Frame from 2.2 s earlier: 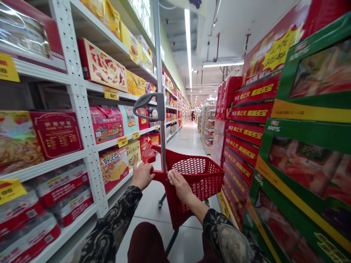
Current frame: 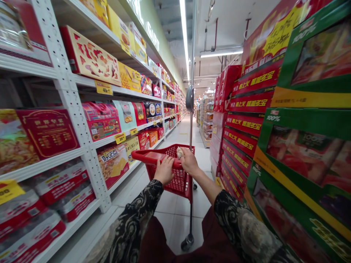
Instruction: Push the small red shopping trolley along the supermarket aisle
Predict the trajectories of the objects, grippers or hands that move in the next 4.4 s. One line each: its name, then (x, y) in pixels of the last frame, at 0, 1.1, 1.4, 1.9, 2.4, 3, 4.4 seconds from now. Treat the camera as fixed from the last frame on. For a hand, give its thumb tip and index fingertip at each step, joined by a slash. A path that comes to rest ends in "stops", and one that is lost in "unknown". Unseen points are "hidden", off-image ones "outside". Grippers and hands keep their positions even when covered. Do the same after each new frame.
small red shopping trolley: (170, 171) (176, 170) (175, 171) (175, 167) (175, 168) (177, 166) (178, 167)
crumpled white tissue: (179, 153) (194, 153) (196, 151) (193, 154) (196, 154) (195, 152) (199, 155)
left hand: (173, 173)/(176, 159) (172, 172)/(175, 157) (171, 172)/(174, 157) (173, 171)/(176, 156) (173, 171)/(175, 157) (175, 171)/(175, 157) (197, 158)/(197, 154)
right hand: (182, 156)/(179, 152) (194, 154)/(192, 150) (199, 153)/(197, 148) (195, 156)/(194, 151) (197, 155)/(196, 151) (196, 158)/(195, 151) (199, 156)/(202, 146)

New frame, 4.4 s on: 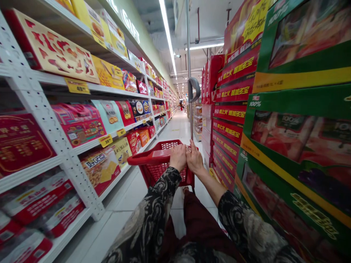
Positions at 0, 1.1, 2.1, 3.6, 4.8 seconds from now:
crumpled white tissue: (188, 148) (175, 149) (170, 151) (150, 155) (167, 152)
left hand: (186, 152)/(186, 148) (173, 157)/(176, 150) (169, 160)/(170, 151) (146, 163)/(148, 153) (162, 162)/(165, 153)
right hand: (188, 150)/(190, 140) (181, 151)/(182, 141) (176, 157)/(175, 151) (174, 164)/(173, 153) (174, 165)/(173, 153)

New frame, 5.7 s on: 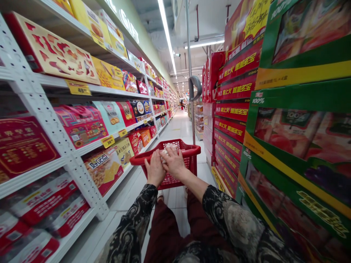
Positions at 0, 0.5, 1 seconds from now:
crumpled white tissue: (166, 151) (195, 146) (181, 149)
right hand: (163, 162)/(161, 153) (195, 151)/(191, 145) (184, 159)/(179, 152)

